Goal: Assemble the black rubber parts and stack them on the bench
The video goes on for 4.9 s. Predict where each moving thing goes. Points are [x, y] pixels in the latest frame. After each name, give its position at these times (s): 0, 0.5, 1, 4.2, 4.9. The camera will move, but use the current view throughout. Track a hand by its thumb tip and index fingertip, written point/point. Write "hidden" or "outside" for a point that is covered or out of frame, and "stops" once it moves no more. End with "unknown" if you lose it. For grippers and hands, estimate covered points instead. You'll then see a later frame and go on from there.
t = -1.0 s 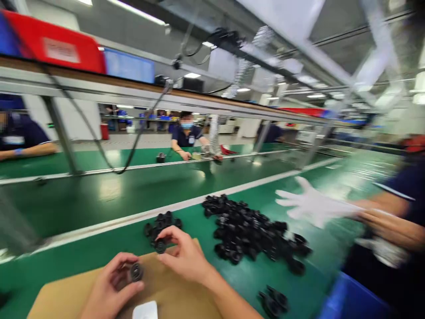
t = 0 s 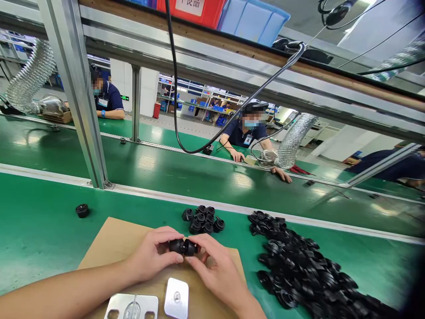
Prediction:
bunch of black round parts: hidden hidden hidden [42, 212] [107, 203]
left hand: [186, 260]/[187, 244] [183, 260]/[189, 242] [185, 262]/[189, 248] [47, 229]/[53, 196] [112, 209]/[108, 191]

